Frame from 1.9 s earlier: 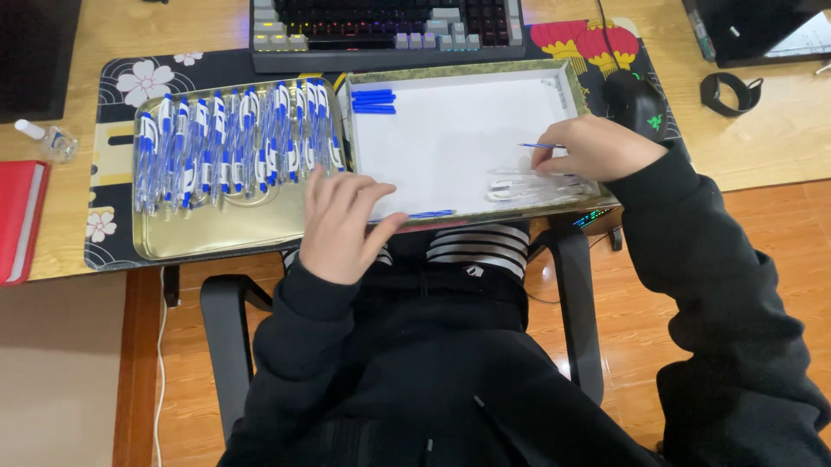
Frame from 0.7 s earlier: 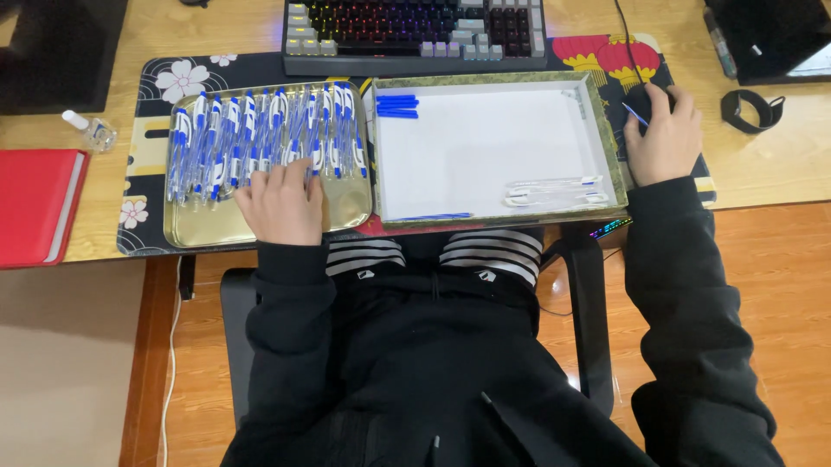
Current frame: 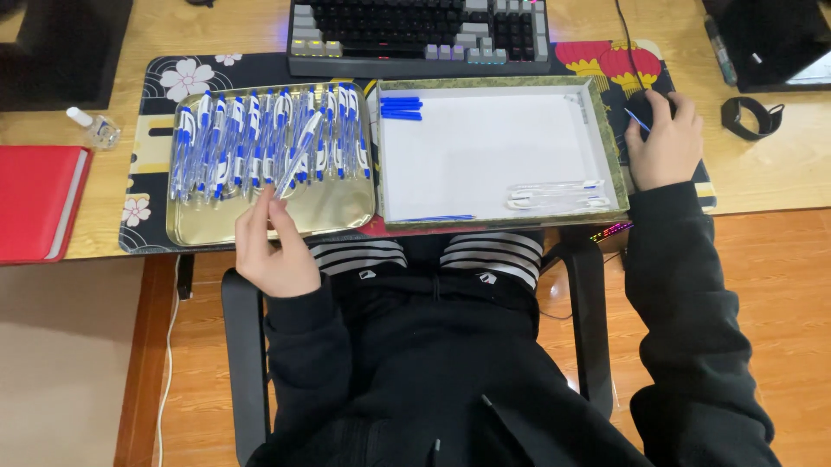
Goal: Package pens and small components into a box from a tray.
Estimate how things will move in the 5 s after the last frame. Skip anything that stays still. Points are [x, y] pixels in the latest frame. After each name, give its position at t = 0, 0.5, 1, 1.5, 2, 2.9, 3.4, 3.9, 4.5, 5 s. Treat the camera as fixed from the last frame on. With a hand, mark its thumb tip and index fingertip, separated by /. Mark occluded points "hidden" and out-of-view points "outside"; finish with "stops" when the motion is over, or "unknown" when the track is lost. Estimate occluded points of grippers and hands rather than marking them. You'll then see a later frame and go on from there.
clear pen with white clip: [299, 156] [359, 178] [428, 207] [433, 221] [456, 238] [454, 248] [442, 247] [446, 240] [454, 246] [455, 246]
left hand: [272, 204]/[269, 188] [394, 238]/[388, 195] [454, 271]/[451, 217] [450, 262]/[460, 225] [454, 260]/[456, 241] [441, 253]/[453, 244] [431, 243]/[451, 264] [441, 253]/[444, 250] [442, 253]/[456, 257] [442, 254]/[456, 261]
right hand: [636, 123]/[649, 95] [633, 123]/[651, 90] [644, 110]/[666, 87] [649, 106]/[666, 87] [637, 124]/[657, 90] stops

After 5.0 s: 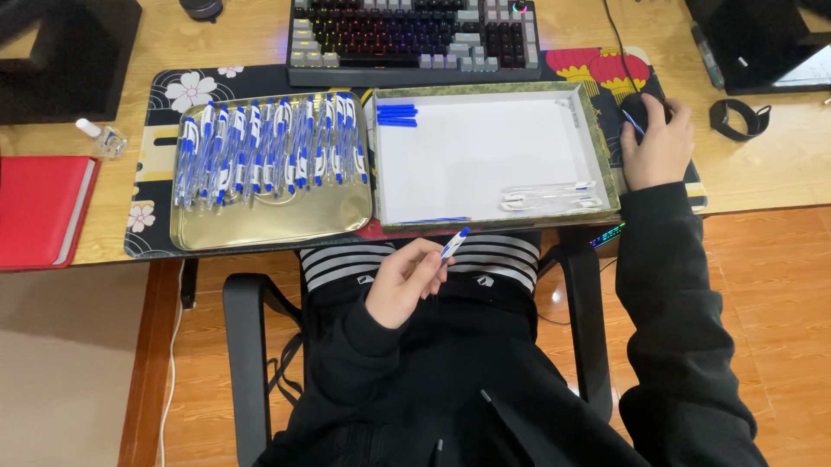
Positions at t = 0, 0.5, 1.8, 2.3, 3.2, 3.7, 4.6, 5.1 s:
clear pen with white clip: [451, 248] [453, 248] [429, 255] [431, 256] [431, 262] [430, 260] [419, 255] [418, 251]
left hand: [438, 255]/[452, 262] [440, 256]/[453, 262] [420, 247]/[430, 241] [423, 247]/[434, 240] [424, 249]/[433, 246] [425, 248]/[437, 243] [425, 249]/[425, 241] [414, 239]/[437, 236]

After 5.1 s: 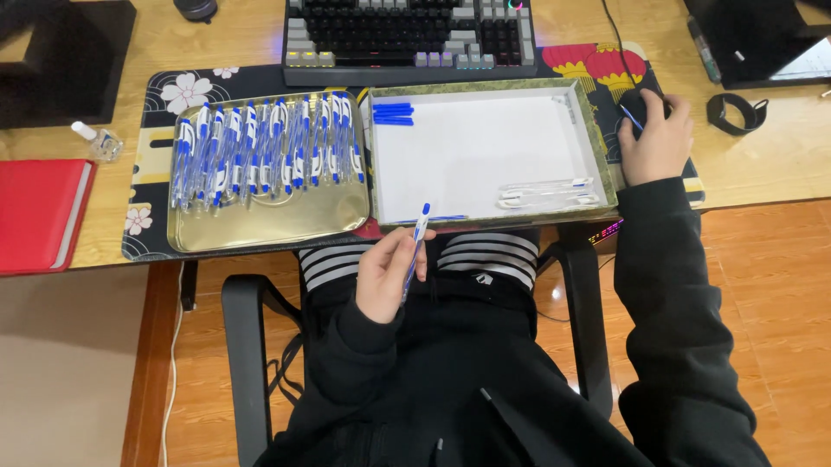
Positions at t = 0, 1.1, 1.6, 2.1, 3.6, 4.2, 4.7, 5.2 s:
clear pen with white clip: [415, 250] [417, 256] [416, 252] [425, 252] [423, 263] stops
left hand: [411, 238]/[434, 236] [421, 246]/[421, 239] [419, 244]/[419, 234] [419, 245]/[425, 228] [432, 254]/[436, 240] stops

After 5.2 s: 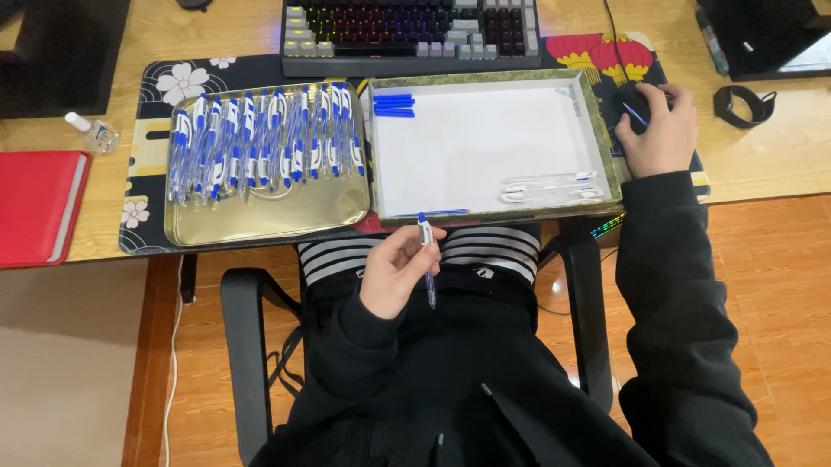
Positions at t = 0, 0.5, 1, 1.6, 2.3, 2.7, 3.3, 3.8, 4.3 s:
clear pen with white clip: [427, 259] [427, 259] [440, 256] [438, 251] [439, 264] [441, 263] [459, 271] [454, 267] [462, 269]
thin blue ink refill: [636, 115] [636, 114] [595, 176] [516, 293] [506, 250] [520, 218] [523, 216] [630, 70] hidden
blue pen plunger: hidden hidden hidden hidden hidden hidden [467, 225] [608, 70] [627, 85]
left hand: [435, 247]/[443, 238] [432, 244]/[441, 226] [437, 247]/[441, 237] [441, 252]/[438, 237] [450, 271]/[434, 253] [453, 264]/[436, 247] [467, 269]/[467, 255] [461, 267]/[466, 257] [468, 268]/[473, 260]
right hand: [627, 116]/[639, 89] [626, 117]/[641, 86] [684, 104]/[703, 73] [462, 270]/[448, 256] [454, 257]/[449, 267] [491, 213]/[465, 231] [470, 217]/[459, 218] [621, 76]/[608, 85] [633, 96]/[632, 92]

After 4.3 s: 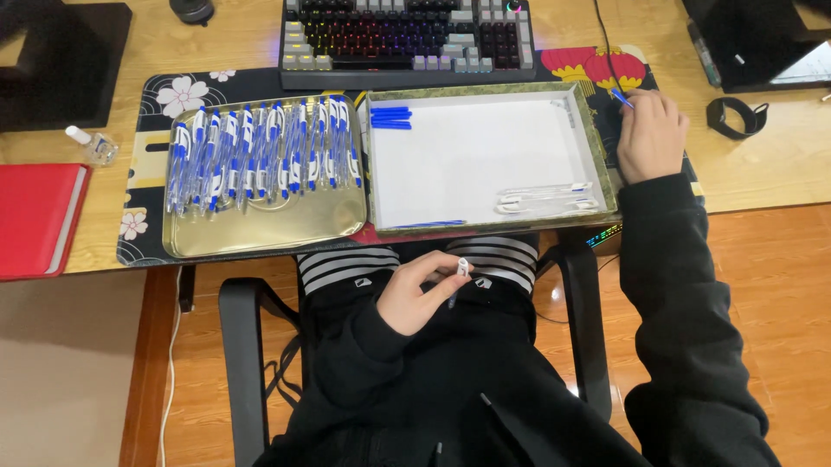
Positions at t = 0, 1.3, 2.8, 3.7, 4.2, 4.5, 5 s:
clear pen with white clip: [458, 279] [459, 277] [386, 226] [499, 126] [559, 101] [613, 71] [597, 76]
thin blue ink refill: hidden [493, 118] [436, 223] [559, 118] [598, 100] [646, 63] [604, 73]
thin blue ink refill: hidden hidden hidden [411, 191] [429, 197] [419, 209] [419, 199]
blue pen plunger: [621, 97] [461, 114] [386, 123] stops
left hand: [464, 278]/[470, 270] [462, 279]/[470, 271] [363, 226]/[361, 210] [400, 233]/[411, 231] [396, 229]/[401, 215] [392, 221]/[397, 214] [453, 231]/[427, 200]
right hand: [627, 107]/[626, 103] [469, 126]/[471, 112] [426, 233]/[411, 216] [493, 113]/[478, 124] [518, 109]/[514, 108] [576, 81]/[583, 93] [584, 99]/[610, 116]

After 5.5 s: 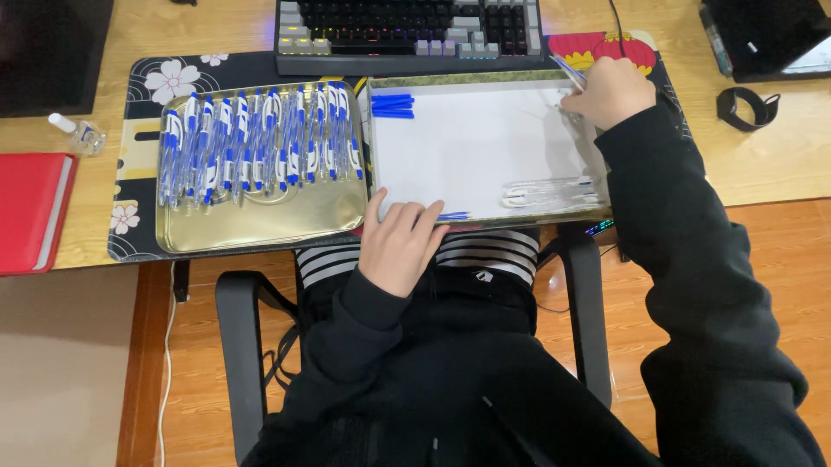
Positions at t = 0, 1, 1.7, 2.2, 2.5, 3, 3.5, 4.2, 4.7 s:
clear pen with white clip: [574, 77] [556, 110] [557, 124] [544, 127] [539, 113] [583, 104] [547, 145] [544, 146] [539, 162]
thin blue ink refill: [571, 71] [567, 113] [562, 127] [567, 117] [579, 114] [586, 94] [512, 139] [521, 137] [515, 146]
left hand: [446, 223]/[439, 206] [423, 233]/[421, 209] [367, 225]/[349, 195] [362, 223]/[348, 193] [366, 224]/[354, 193] stops
right hand: [564, 99]/[594, 100] [552, 141]/[551, 102] [557, 140]/[551, 131] [563, 140]/[558, 110] [567, 120]/[554, 118] [574, 116]/[564, 111] [524, 151]/[520, 143] [524, 152]/[514, 140] [519, 166]/[520, 155]

